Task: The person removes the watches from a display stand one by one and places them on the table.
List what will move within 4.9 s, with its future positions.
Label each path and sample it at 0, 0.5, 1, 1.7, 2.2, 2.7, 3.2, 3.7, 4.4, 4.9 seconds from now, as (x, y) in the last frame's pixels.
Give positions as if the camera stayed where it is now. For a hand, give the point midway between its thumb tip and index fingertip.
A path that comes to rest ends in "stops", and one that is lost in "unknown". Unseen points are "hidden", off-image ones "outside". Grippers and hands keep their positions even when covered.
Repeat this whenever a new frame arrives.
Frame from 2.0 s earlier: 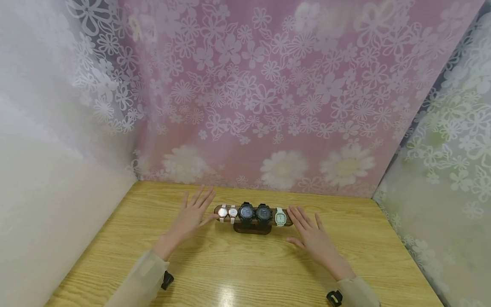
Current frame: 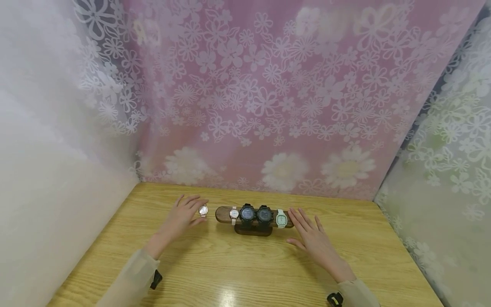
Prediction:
small white-faced watch with pale strap: (203, 211) (187, 213) (179, 217) (184, 222) (188, 223) (188, 223) (188, 223) (183, 223) stops
left hand: (213, 210) (196, 211) (187, 215) (191, 222) (195, 223) (195, 223) (197, 220) (201, 210) (239, 210) (244, 214)

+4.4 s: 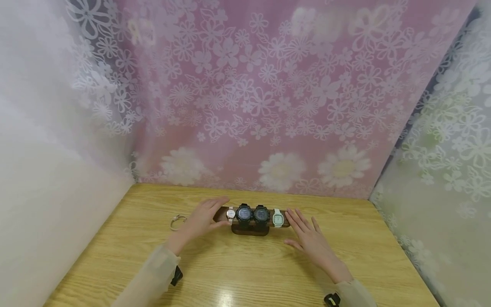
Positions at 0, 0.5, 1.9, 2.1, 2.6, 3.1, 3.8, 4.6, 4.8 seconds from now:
small white-faced watch with pink strap: (231, 215) (231, 215) (208, 213) (205, 213) (192, 212) (172, 211) (156, 217) (163, 222) (164, 223)
left hand: (236, 210) (241, 214) (218, 213) (214, 212) (202, 210) (182, 209) (166, 216) (169, 224) (170, 226)

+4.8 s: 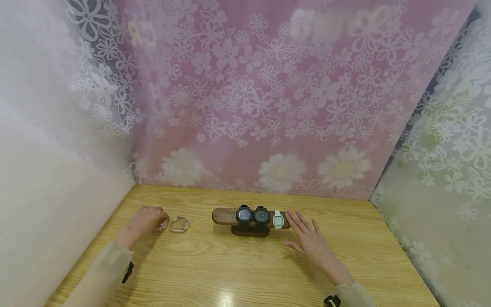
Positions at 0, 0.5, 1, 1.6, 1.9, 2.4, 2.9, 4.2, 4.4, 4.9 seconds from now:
left hand: (170, 227) (170, 225) (172, 226) (174, 221) (175, 220) (176, 210) (190, 203) (252, 211) (255, 214) (254, 215)

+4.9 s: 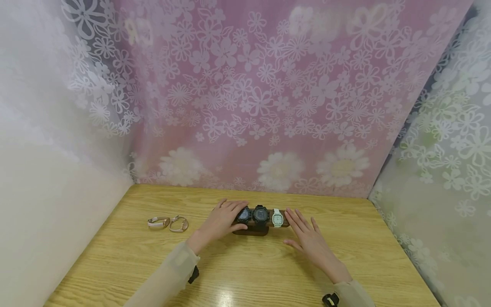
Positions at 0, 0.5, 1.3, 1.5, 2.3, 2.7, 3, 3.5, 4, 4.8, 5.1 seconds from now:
black sports watch with bluish face: (244, 215) (237, 214) (222, 213) (218, 213) (203, 211) (190, 209) (177, 210) (154, 208) (136, 211) (138, 220) (138, 221)
left hand: (254, 214) (246, 214) (232, 214) (228, 213) (214, 209) (201, 208) (188, 209) (165, 207) (147, 210) (145, 218) (144, 216)

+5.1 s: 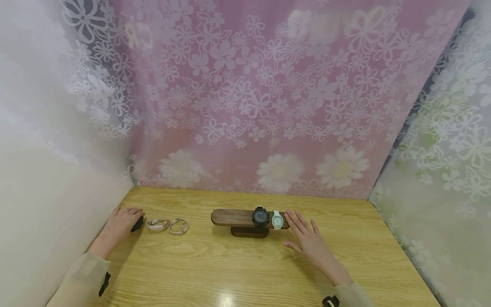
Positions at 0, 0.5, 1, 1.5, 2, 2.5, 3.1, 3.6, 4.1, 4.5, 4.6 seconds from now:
left hand: (144, 219) (144, 219) (142, 217) (153, 203) (186, 198) (215, 206) (241, 219) (245, 225) (245, 225) unknown

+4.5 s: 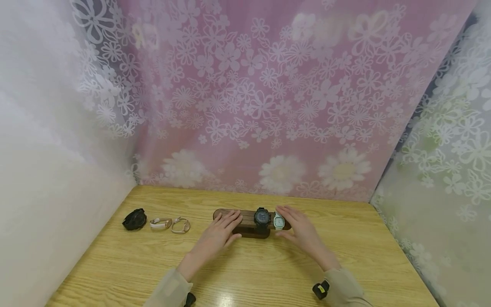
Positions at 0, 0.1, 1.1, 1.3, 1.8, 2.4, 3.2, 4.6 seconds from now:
mint green digital watch: (278, 222) (279, 222) (287, 223) (294, 222) (313, 220) (328, 225) (317, 233) (322, 235)
right hand: (281, 220) (280, 220) (287, 220) (294, 220) (313, 218) (328, 222) (318, 232) (314, 216)

